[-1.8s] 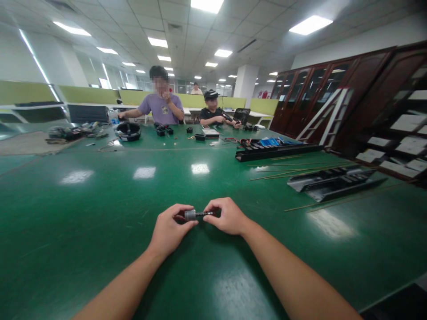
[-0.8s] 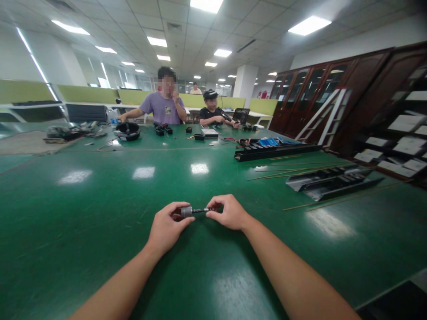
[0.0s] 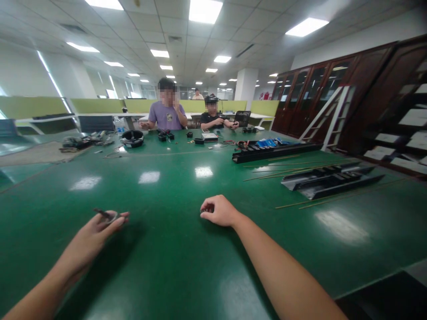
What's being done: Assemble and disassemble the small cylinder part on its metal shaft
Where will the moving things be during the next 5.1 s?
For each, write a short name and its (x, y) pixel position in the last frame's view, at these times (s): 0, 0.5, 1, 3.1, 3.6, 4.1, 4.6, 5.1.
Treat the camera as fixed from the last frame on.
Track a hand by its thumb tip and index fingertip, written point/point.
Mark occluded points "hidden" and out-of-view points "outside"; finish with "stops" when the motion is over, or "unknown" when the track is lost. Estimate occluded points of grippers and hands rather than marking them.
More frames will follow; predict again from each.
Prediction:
metal shaft with gray cylinder: (108, 216) (78, 239) (12, 289) hidden hidden hidden (160, 202) (167, 210)
right hand: (202, 216)/(201, 214) (201, 219)/(200, 217) (196, 224)/(197, 221) (196, 224)/(197, 221) (195, 224)/(195, 220) (192, 216)/(194, 217) (192, 213)/(195, 215) (189, 217)/(190, 206)

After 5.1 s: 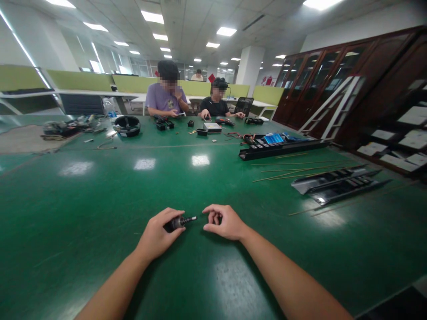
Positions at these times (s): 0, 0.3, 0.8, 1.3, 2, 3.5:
metal shaft with gray cylinder: (179, 222) (182, 223) (186, 227) (189, 229) (190, 229) (186, 228)
left hand: (183, 226)/(185, 213) (183, 227)/(183, 217) (187, 233)/(189, 222) (189, 237)/(192, 225) (189, 235)/(192, 223) (186, 232)/(188, 221)
right hand: (204, 229)/(203, 215) (192, 236)/(192, 215) (197, 236)/(193, 220) (198, 236)/(194, 229) (196, 233)/(195, 230) (198, 231)/(197, 227)

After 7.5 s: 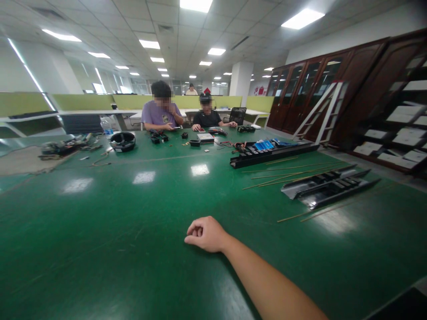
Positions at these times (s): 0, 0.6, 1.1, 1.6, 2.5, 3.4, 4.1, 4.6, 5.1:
metal shaft with gray cylinder: hidden hidden (160, 222) (180, 229) (184, 236) (186, 227) stops
right hand: (186, 242)/(188, 237) (186, 242)/(188, 238) (186, 243)/(188, 237) (190, 238)/(191, 237) (191, 239)/(191, 237) (192, 236)/(189, 233) (194, 231)/(190, 219) (191, 230)/(189, 225) (191, 230)/(189, 226)

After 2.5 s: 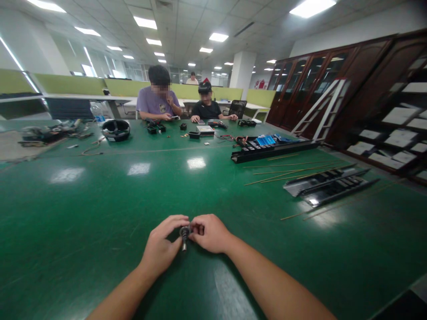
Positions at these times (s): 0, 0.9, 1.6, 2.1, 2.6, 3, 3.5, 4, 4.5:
metal shaft with gray cylinder: (185, 235) (187, 225) stops
left hand: (185, 232)/(190, 225) (188, 233)/(188, 214) (188, 229)/(190, 218) stops
right hand: (191, 238)/(192, 235) (194, 235)/(190, 231) (196, 229)/(192, 217) (193, 229)/(190, 223) stops

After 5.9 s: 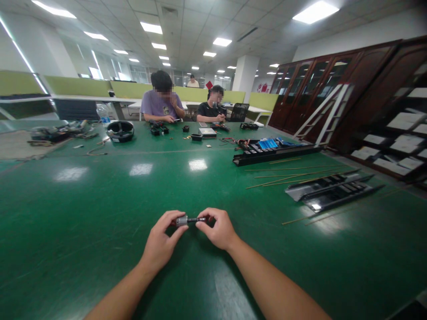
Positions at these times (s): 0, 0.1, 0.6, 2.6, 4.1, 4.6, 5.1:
left hand: (185, 225)/(185, 216) (185, 225)/(185, 215) (183, 224)/(183, 213) (160, 248)/(162, 224) unknown
right hand: (198, 223)/(198, 221) (198, 223)/(198, 221) (200, 221)/(200, 220) (190, 239)/(191, 236) (188, 245)/(188, 240) (188, 245)/(188, 240) (192, 236)/(191, 236)

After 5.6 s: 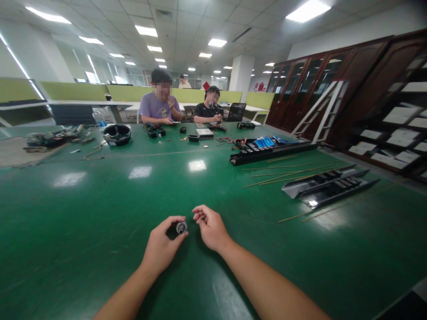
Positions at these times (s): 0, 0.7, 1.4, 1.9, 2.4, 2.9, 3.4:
left hand: (186, 232)/(185, 221) (188, 231)/(187, 220) (187, 228)/(180, 210) (186, 231)/(184, 221) stops
right hand: (202, 221)/(193, 212) (202, 223)/(191, 215) (201, 225)/(190, 217) (199, 226)/(189, 218) (197, 228)/(191, 213) (195, 228)/(190, 222) (192, 228)/(189, 224)

